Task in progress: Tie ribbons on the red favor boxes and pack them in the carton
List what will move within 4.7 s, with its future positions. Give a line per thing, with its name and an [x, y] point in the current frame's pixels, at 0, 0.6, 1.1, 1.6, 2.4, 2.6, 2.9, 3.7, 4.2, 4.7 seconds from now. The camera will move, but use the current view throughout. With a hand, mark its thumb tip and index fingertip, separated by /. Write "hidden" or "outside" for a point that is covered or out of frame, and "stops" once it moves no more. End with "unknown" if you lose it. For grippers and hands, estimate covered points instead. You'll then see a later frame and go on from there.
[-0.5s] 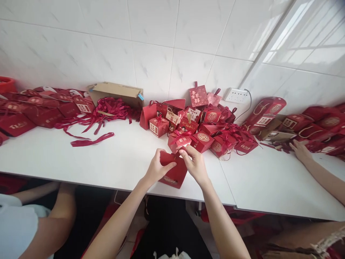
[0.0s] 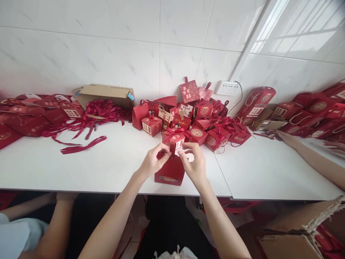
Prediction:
left hand: [170, 152]/[170, 154] [173, 157]/[182, 151] [172, 157]/[181, 151] [174, 157]/[182, 150] [174, 156]/[182, 151] [173, 158]/[174, 138] [173, 157]/[173, 145] [173, 157]/[174, 157] stops
right hand: [178, 151]/[179, 146] [180, 158]/[178, 152] [179, 159]/[177, 151] [181, 159]/[179, 152] [181, 158]/[179, 160] [178, 153]/[179, 144] [178, 148]/[176, 149] [180, 149]/[178, 148] [181, 158]/[179, 159] [181, 158]/[178, 158]

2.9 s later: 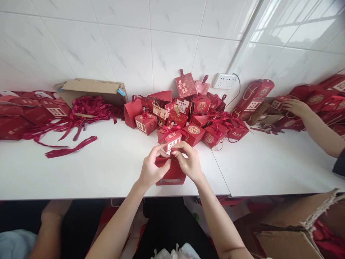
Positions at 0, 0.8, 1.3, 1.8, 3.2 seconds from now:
red triangular favor box with ribbon loop: [171, 170] [171, 170] [171, 171] [171, 171] [195, 172]
left hand: [168, 160]/[167, 146] [168, 159]/[169, 159] [169, 159]/[170, 160] [169, 160]/[170, 159] [190, 181]/[185, 158]
right hand: [173, 150]/[171, 151] [175, 151]/[173, 150] [177, 160]/[175, 161] [178, 160]/[174, 160] [209, 163]/[200, 160]

